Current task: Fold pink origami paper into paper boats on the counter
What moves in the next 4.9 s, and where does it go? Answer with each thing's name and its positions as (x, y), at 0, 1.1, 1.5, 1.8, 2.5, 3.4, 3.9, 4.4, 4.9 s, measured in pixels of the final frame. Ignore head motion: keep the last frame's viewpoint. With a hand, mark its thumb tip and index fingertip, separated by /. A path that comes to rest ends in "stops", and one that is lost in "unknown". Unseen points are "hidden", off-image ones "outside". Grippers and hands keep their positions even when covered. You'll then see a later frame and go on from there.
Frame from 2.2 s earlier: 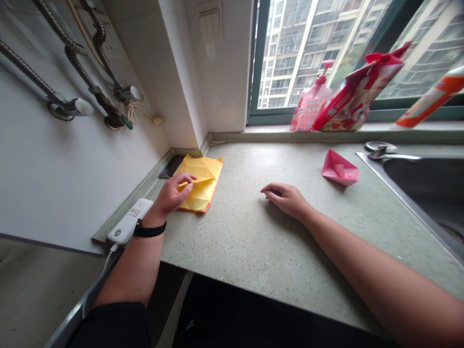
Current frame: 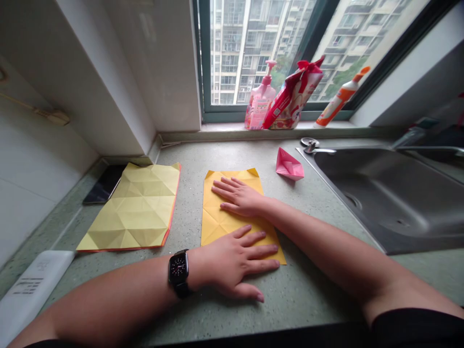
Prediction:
golden yellow origami sheet: (238, 215) (234, 208) (234, 208) (234, 209) (234, 206) (236, 211) (228, 207) (226, 207) (234, 205)
left hand: (266, 303)/(281, 266) (264, 293)/(277, 258) (266, 295)/(277, 256) (265, 292)/(277, 257) (254, 274)/(268, 243) (211, 252)/(208, 257) (197, 213)/(199, 215) (189, 200)/(189, 201) (209, 220)/(217, 210)
right hand: (219, 208)/(210, 190) (218, 219)/(206, 212) (197, 196)/(190, 179) (199, 190)/(192, 174) (245, 177)/(242, 169) (249, 179)/(243, 180) (273, 191)/(242, 203) (256, 216)/(253, 219) (257, 201)/(256, 192)

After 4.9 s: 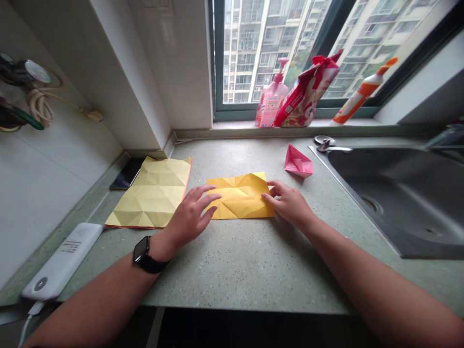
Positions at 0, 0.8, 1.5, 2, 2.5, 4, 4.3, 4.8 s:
golden yellow origami sheet: (239, 197) (232, 193) (231, 192) (231, 193) (234, 192) (237, 191) (232, 197) (231, 195)
left hand: (214, 208)/(222, 200) (224, 216)/(238, 216) (229, 221)/(236, 219) (228, 223)/(235, 220) (232, 228)/(240, 216) (227, 227)/(231, 219) (221, 219)/(223, 207) (225, 215)/(226, 217)
right hand: (262, 195)/(262, 187) (245, 210)/(238, 210) (238, 212)/(239, 208) (263, 211)/(263, 201) (252, 205)/(248, 204) (258, 205)/(267, 211) (257, 200)/(248, 197) (262, 206)/(248, 201)

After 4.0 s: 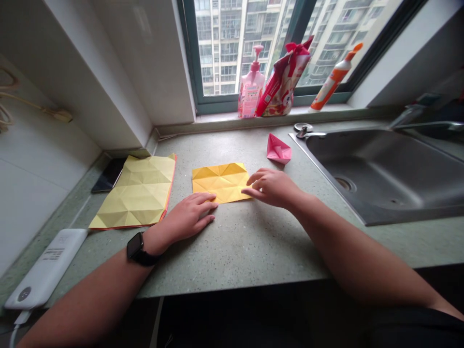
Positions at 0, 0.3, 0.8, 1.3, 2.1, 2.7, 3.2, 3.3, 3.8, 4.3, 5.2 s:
left hand: (213, 217)/(218, 210) (208, 211)/(210, 199) (211, 207)/(213, 208) (198, 199)/(205, 198) (201, 200)/(201, 197) (217, 216)/(225, 200) (220, 217)/(225, 199) (221, 216)/(226, 198) (221, 217)/(225, 201) (221, 218)/(225, 203) (227, 215)/(228, 201)
right hand: (242, 194)/(251, 199) (242, 190)/(233, 188) (247, 195)/(234, 191) (242, 195)/(231, 186) (242, 194)/(241, 194) (242, 189)/(239, 165) (243, 184)/(232, 173) (236, 194)/(224, 189) (229, 210)/(222, 204) (244, 196)/(238, 198) (237, 201)/(230, 201)

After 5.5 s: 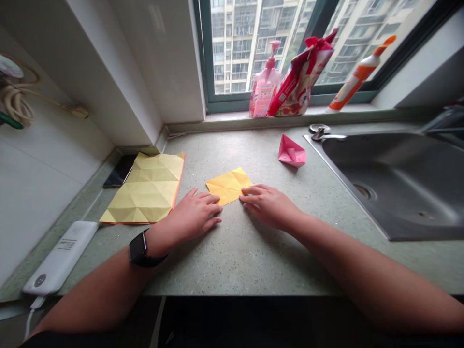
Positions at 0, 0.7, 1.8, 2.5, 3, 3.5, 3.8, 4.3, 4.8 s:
golden yellow origami sheet: (229, 186) (230, 185) (229, 186) (228, 186) (213, 182) (221, 189) (221, 188) (225, 192) (225, 191)
left hand: (220, 220)/(221, 214) (217, 219)/(219, 217) (211, 196)/(212, 183) (216, 194)/(219, 186) (225, 219)/(237, 200) (223, 217)/(223, 211) (221, 211)/(220, 213) (225, 218)/(232, 214) (225, 217)/(230, 216)
right hand: (245, 204)/(239, 204) (232, 211)/(224, 209) (245, 203)/(240, 204) (246, 201)/(237, 200) (247, 195)/(237, 178) (249, 202)/(241, 205) (248, 198)/(245, 200) (251, 192)/(244, 182) (245, 200)/(241, 202)

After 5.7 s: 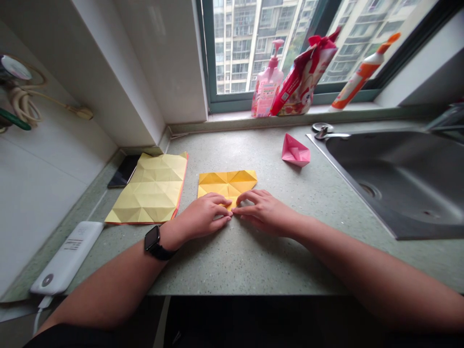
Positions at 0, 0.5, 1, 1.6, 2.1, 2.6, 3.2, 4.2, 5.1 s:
left hand: (230, 218)/(232, 220) (230, 218)/(232, 221) (230, 220)/(233, 221) (231, 224)/(237, 219) (231, 223)/(238, 218) (219, 207)/(231, 203) (219, 197)/(222, 191) (230, 214)/(235, 208) (231, 226)/(241, 220)
right hand: (241, 216)/(232, 216) (253, 196)/(248, 199) (267, 181)/(261, 177) (245, 208)/(240, 209) (261, 180)/(256, 179) (247, 203)/(240, 200) (248, 211)/(240, 209) (249, 209)/(244, 211) (245, 211)/(235, 208)

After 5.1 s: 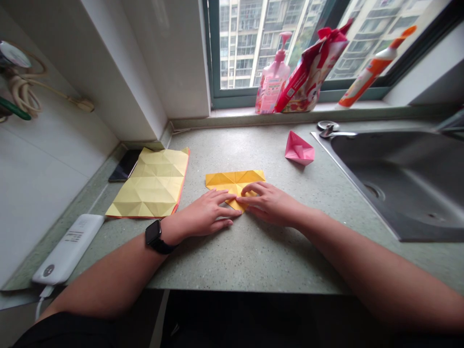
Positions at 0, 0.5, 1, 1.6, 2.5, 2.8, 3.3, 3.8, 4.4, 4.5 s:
golden yellow origami sheet: (236, 187) (235, 187) (234, 188) (235, 186) (236, 187) (239, 185) (242, 195) (236, 196) stops
left hand: (231, 223)/(242, 217) (224, 209)/(228, 208) (208, 193)/(208, 195) (216, 196)/(217, 193) (234, 224)/(242, 214) (226, 209)/(226, 207) (225, 203)/(225, 189) (237, 226)/(237, 191) (217, 214)/(236, 200) (218, 212)/(234, 201)
right hand: (246, 209)/(236, 205) (246, 209)/(235, 205) (247, 208)/(236, 204) (247, 208)/(235, 204) (253, 193)/(238, 188) (261, 195)/(245, 196) (254, 205)/(233, 203) (254, 206)/(234, 196) (249, 204)/(242, 207) (248, 205)/(243, 208)

